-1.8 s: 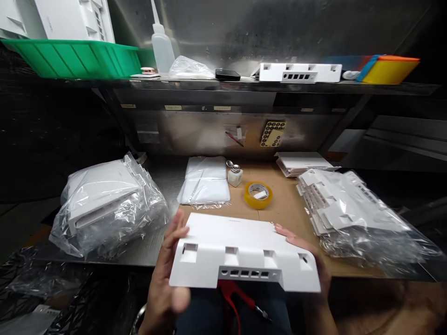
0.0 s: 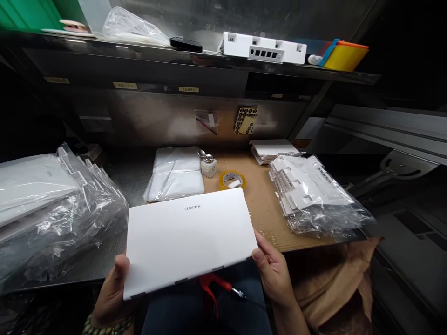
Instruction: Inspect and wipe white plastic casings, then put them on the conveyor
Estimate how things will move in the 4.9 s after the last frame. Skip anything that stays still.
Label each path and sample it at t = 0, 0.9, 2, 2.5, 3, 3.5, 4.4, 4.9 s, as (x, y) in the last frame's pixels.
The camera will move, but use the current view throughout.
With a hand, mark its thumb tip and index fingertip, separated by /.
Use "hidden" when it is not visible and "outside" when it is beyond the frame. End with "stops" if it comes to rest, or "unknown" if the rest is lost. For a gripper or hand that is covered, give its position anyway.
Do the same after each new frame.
white plastic casing: (189, 240) (198, 240) (195, 246) (194, 252) (178, 236) (162, 216) (172, 221) (181, 220)
small white wiping cloth: (235, 183) (235, 183) (235, 183) (235, 183) (235, 183) (232, 176) (197, 238) (180, 252)
left hand: (124, 250)/(146, 230) (163, 221)/(140, 218) (116, 280)/(129, 268) (106, 283)/(127, 269) (142, 248)/(162, 235) (130, 235)/(144, 213) (147, 240)/(150, 217) (153, 239)/(170, 222)
right hand: (253, 250)/(252, 225) (247, 255)/(247, 237) (244, 245)/(236, 234) (238, 249)/(232, 241) (232, 194)/(225, 182) (226, 178)/(230, 178) (185, 245)/(181, 242) (181, 252)/(175, 246)

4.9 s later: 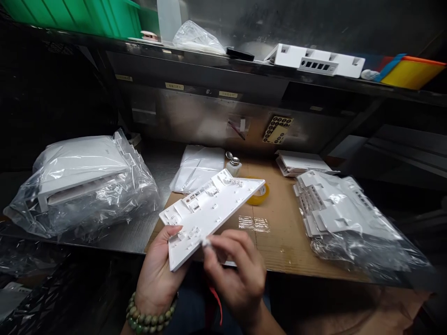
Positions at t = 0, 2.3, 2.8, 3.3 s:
white plastic casing: (208, 214) hidden (197, 246) (207, 230)
small white wiping cloth: (207, 244) (274, 212) (264, 200) (222, 207)
right hand: (215, 242)/(213, 236) (274, 215)/(273, 208) (267, 203)/(266, 194) (230, 215)/(227, 204)

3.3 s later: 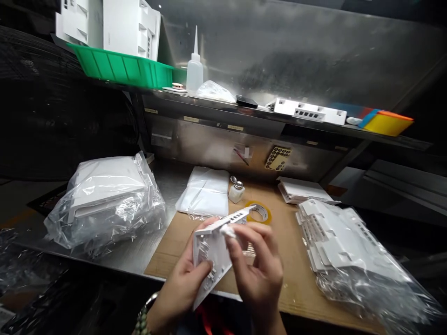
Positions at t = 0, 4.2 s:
left hand: (218, 254)/(206, 220) (203, 207)/(204, 203)

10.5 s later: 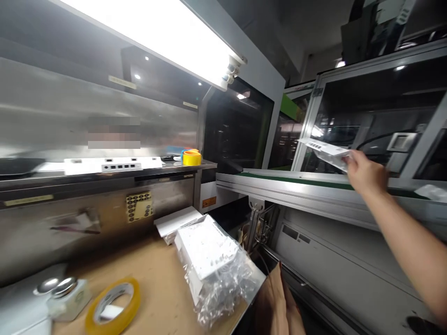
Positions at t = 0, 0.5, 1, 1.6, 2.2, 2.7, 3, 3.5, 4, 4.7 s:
white plastic casing: (327, 152) outside hidden hidden hidden hidden outside hidden hidden hidden
right hand: (346, 158)/(352, 157) outside outside outside outside outside outside outside outside outside

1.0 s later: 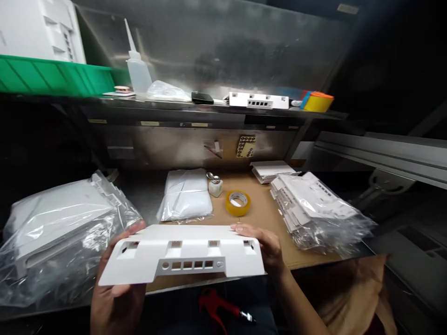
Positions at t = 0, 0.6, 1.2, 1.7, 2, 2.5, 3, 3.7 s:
white plastic casing: (185, 254) (215, 249) (204, 253) (197, 248) (201, 253) (200, 253) (198, 252) (203, 253)
left hand: (123, 279)/(136, 232) (156, 283)/(153, 236) (145, 243)/(177, 233) (141, 277)/(146, 267) (125, 291)/(148, 268) (131, 280)/(154, 267) (134, 266)/(150, 257) (172, 259)/(169, 249)
right hand: (246, 242)/(238, 233) (263, 239)/(253, 229) (259, 243)/(249, 236) (259, 254)/(255, 235) (260, 255)/(257, 237) (258, 257)/(252, 244) (258, 255)/(252, 242) (257, 246)/(253, 228)

